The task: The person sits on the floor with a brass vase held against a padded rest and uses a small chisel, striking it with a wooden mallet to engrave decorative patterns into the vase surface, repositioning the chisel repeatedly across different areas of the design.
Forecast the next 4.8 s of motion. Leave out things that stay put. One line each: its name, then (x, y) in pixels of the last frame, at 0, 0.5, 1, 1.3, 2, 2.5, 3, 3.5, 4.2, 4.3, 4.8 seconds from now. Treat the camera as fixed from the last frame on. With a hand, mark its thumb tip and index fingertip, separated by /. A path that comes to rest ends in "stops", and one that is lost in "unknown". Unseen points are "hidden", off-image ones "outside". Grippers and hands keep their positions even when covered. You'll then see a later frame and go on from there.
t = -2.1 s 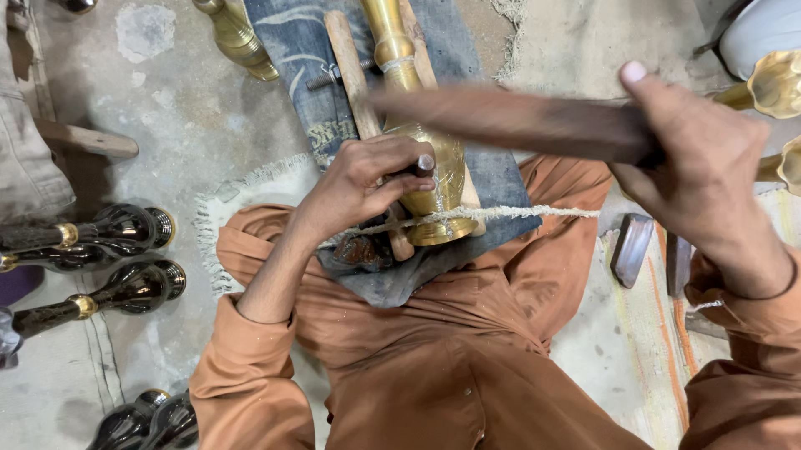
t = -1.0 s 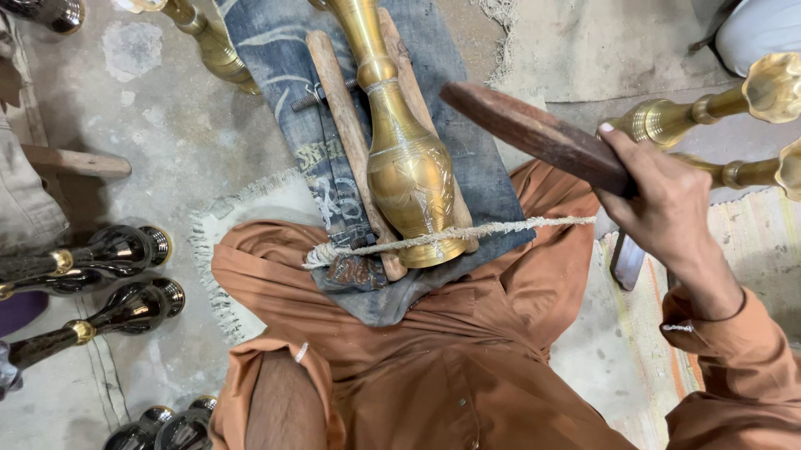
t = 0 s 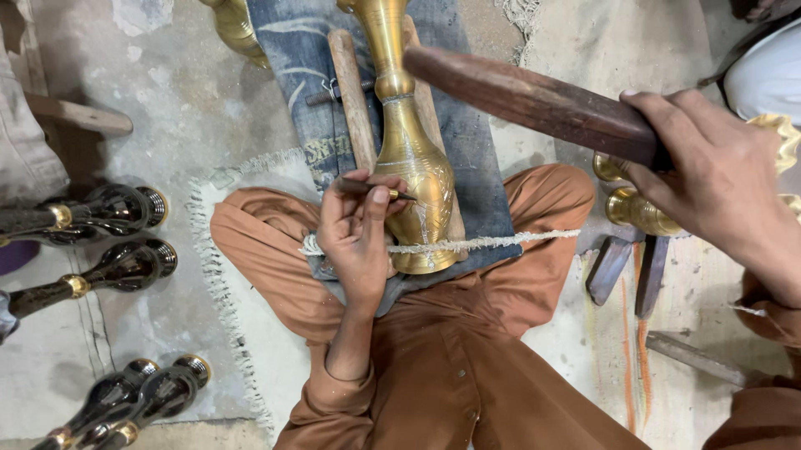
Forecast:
dark wooden mallet stick: (551, 108) (531, 137) (477, 186) (437, 184) (405, 190) (429, 177) (438, 181) (449, 179) (466, 187) (490, 175) (518, 150)
small metal chisel: (373, 190) (383, 212) hidden hidden hidden hidden hidden hidden hidden hidden hidden
left hand: (386, 193)/(373, 178) (400, 207)/(380, 202) (388, 216)/(366, 207) (391, 215)/(368, 207) (391, 218)/(368, 211) (390, 216)/(376, 214) (393, 223)/(368, 214) (391, 229)/(365, 219) (398, 228)/(380, 212) (404, 224)/(397, 206) (382, 207)/(358, 183)
right hand: (633, 167)/(635, 100) (624, 126)/(581, 74) (563, 123)/(490, 107) (543, 119)/(458, 107) (501, 108)/(408, 96) (500, 103)/(432, 84) (519, 114)/(445, 89) (526, 114)/(451, 85) (577, 98)/(500, 91) (576, 94)/(507, 93) (626, 70)/(564, 58)

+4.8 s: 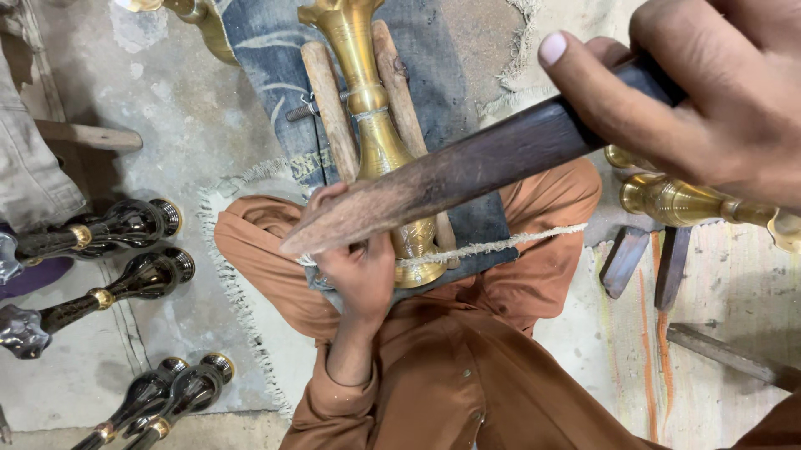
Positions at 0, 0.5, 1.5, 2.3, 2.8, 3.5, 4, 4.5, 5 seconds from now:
dark wooden mallet stick: (507, 153) (411, 41) (506, 85) (540, 123) (656, 143) (628, 128) (503, 116) (475, 61) (476, 68)
small metal chisel: hidden (378, 185) (423, 150) (447, 165) (451, 163) (454, 171) (426, 152) (405, 153) (404, 155)
left hand: (380, 209)/(353, 189) (397, 184)/(380, 170) (436, 170)/(416, 149) (458, 186)/(462, 162) (458, 200)/(485, 167) (455, 200)/(494, 167) (436, 174)/(432, 138) (424, 167)/(403, 130) (428, 169)/(405, 128)
right hand: (621, 60)/(549, 53) (578, 75)/(557, 13) (551, 136)/(566, 74) (536, 176)/(567, 132) (538, 220)/(562, 202) (537, 208)/(589, 160) (552, 160)/(564, 82) (557, 108)/(526, 23) (573, 131)/(544, 39)

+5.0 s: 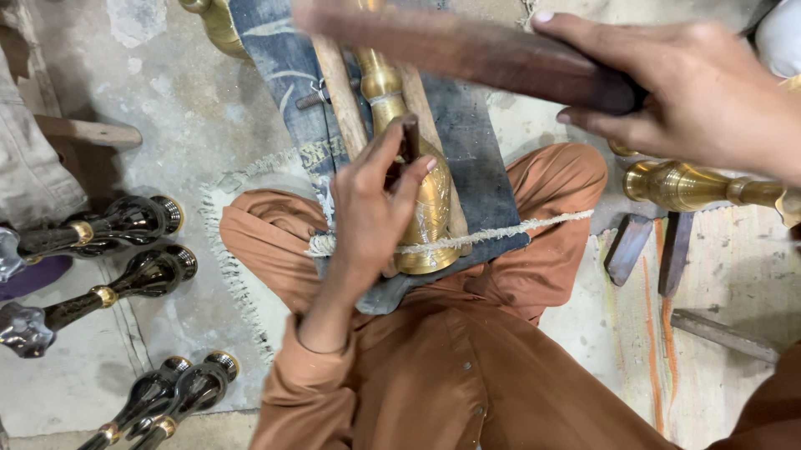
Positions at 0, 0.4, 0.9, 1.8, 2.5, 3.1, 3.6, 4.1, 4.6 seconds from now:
dark wooden mallet stick: (482, 55) (594, 101) (539, 165) (600, 127) (560, 143) (547, 128) (483, 40) (488, 106) (499, 72)
small metal chisel: (411, 145) (463, 156) (466, 164) (460, 163) (458, 118) (397, 152) (397, 157) (403, 152) (407, 144)
left hand: (434, 158)/(411, 117) (458, 182)/(490, 147) (455, 185)/(492, 158) (455, 187)/(495, 155) (459, 152)/(482, 103) (417, 156)/(399, 143) (413, 157)/(394, 142) (418, 156)/(402, 128) (424, 157)/(410, 137)
right hand: (579, 117)/(550, 24) (552, 191)/(589, 123) (536, 206)/(593, 156) (537, 198)/(601, 151) (540, 212)/(580, 156) (602, 179)/(602, 117) (614, 112)/(571, 32) (569, 125)/(544, 41) (569, 128)/(572, 33)

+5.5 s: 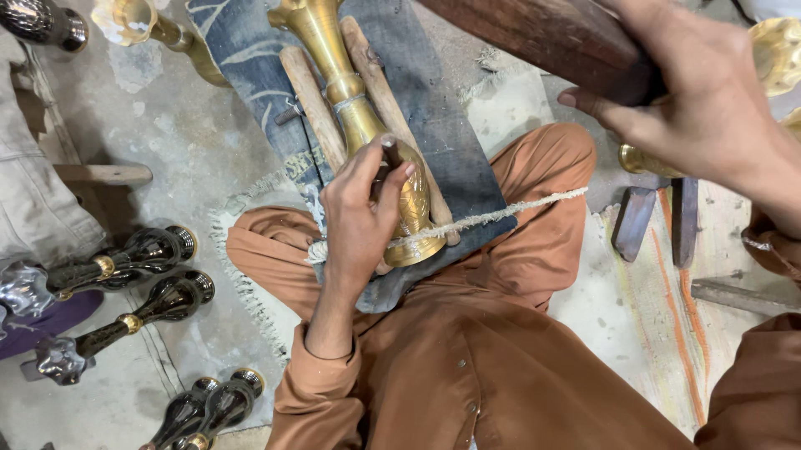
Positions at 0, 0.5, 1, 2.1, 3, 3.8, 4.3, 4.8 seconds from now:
dark wooden mallet stick: (544, 35) (551, 42) (489, 115) (470, 134) (467, 141) (478, 94) (410, 82) (428, 97)
small metal chisel: (392, 156) (397, 156) (400, 162) (400, 174) (375, 192) (359, 170) (363, 172) (373, 161)
left hand: (409, 163)/(391, 138) (409, 165)/(394, 144) (414, 168)/(397, 150) (413, 172)/(401, 161) (387, 179)/(377, 168) (379, 168)/(346, 139) (385, 171)/(349, 145) (391, 169)/(372, 143)
right hand: (579, 104)/(606, 4) (574, 112)/(574, 63) (555, 130)/(559, 38) (549, 142)/(547, 64) (557, 143)/(525, 98) (587, 107)/(526, 53) (555, 91)/(486, 39) (520, 95)/(454, 40)

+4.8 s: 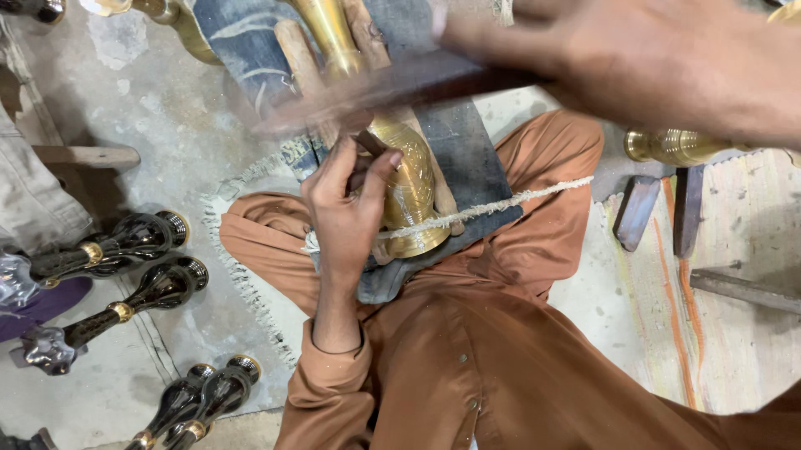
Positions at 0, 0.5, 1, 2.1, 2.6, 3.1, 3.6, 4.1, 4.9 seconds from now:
dark wooden mallet stick: (432, 77) (449, 55) (455, 93) (493, 57) (466, 111) (470, 69) (429, 19) (428, 67) (453, 89)
small metal chisel: (373, 145) (391, 145) (395, 149) (402, 154) (393, 167) (362, 150) (365, 153) (369, 145) (385, 144)
left hand: (391, 154)/(372, 126) (407, 156)/(393, 123) (411, 160)/(396, 129) (416, 166)/(402, 141) (407, 163)/(393, 136) (386, 152)/(348, 111) (387, 152)/(353, 124) (390, 150)/(368, 120) (403, 151)/(388, 117)
right hand: (529, 77)/(461, 16) (539, 101)/(523, 5) (547, 116)/(542, 23) (543, 115)/(527, 35) (586, 112)/(540, 58) (587, 89)/(535, 22) (532, 40)/(489, 6) (547, 66)/(494, 26) (550, 89)/(520, 22)

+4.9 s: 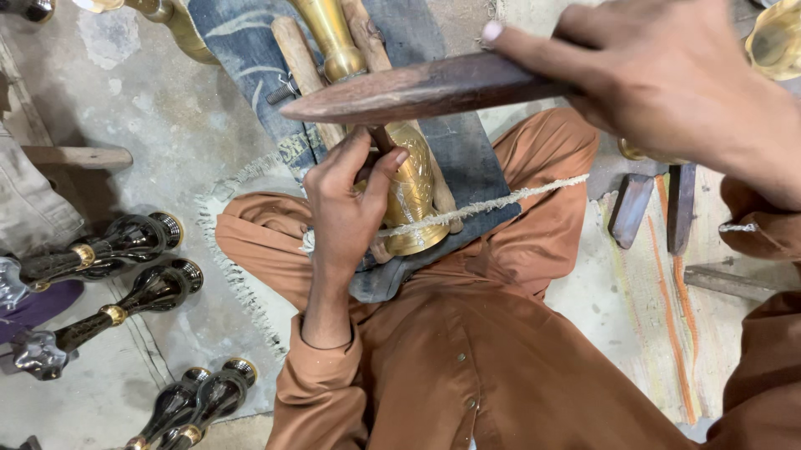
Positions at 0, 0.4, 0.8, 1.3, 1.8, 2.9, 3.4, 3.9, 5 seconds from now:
dark wooden mallet stick: (451, 87) (543, 29) (480, 88) (514, 50) (565, 38) (536, 101) (512, 109) (501, 123) (573, 163)
small metal chisel: (382, 143) (387, 142) (394, 145) (398, 142) (405, 146) (303, 240) (316, 240) hidden (316, 53)
left hand: (400, 149)/(385, 116) (405, 153)/(389, 113) (409, 153)/(397, 120) (416, 156)/(401, 117) (416, 162)/(401, 128) (292, 219)/(295, 214) (279, 212)/(298, 196) (309, 198)/(328, 173) (373, 59)/(363, 41)
right hand: (546, 87)/(516, 20) (560, 90)/(575, 4) (579, 91)/(578, 29) (596, 89)/outside (545, 112)/(559, 5) (495, 152)/(498, 121) (474, 142)/(474, 109) (468, 162)/(475, 114) (536, 212)/(546, 193)

